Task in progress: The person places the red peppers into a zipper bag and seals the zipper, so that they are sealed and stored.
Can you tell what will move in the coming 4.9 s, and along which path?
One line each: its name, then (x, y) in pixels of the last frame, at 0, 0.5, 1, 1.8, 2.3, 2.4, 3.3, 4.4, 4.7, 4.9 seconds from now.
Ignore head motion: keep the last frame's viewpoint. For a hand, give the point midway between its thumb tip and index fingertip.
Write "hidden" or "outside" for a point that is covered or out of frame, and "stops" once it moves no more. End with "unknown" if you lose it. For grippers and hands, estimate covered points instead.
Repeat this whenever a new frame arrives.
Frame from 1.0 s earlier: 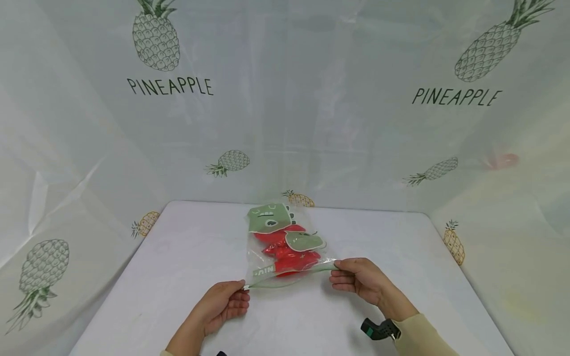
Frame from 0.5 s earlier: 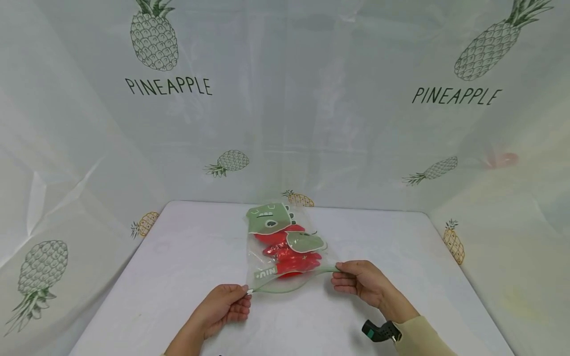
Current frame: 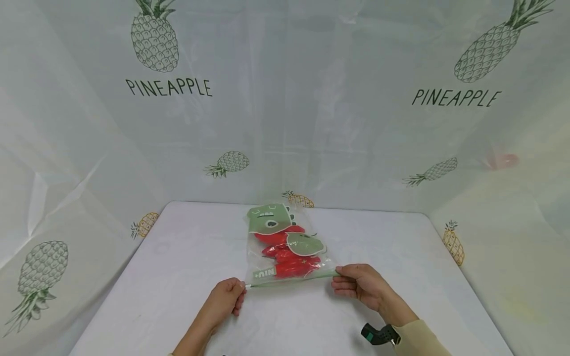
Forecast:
right hand: (337, 275) (336, 276) (335, 275) (265, 303) (250, 297) (249, 298) (254, 297) (262, 295) (267, 294) (270, 294)

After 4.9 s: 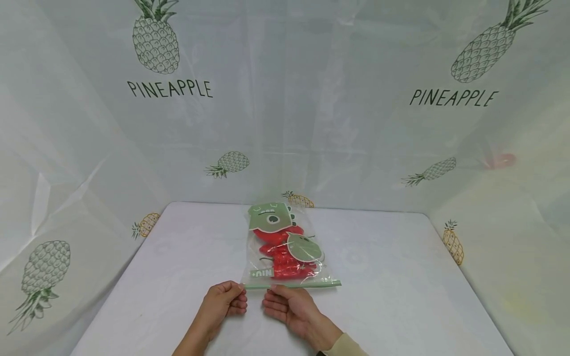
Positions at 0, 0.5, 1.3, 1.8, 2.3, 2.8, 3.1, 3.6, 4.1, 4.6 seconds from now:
left hand: (245, 294) (244, 293) (242, 292) (239, 290) (237, 288) (235, 287) (234, 287) (234, 286) (235, 286) (236, 291)
right hand: (269, 293) (273, 293) (282, 292) (289, 290) (296, 290) (307, 287) (312, 288) (318, 287) (326, 290) (328, 301)

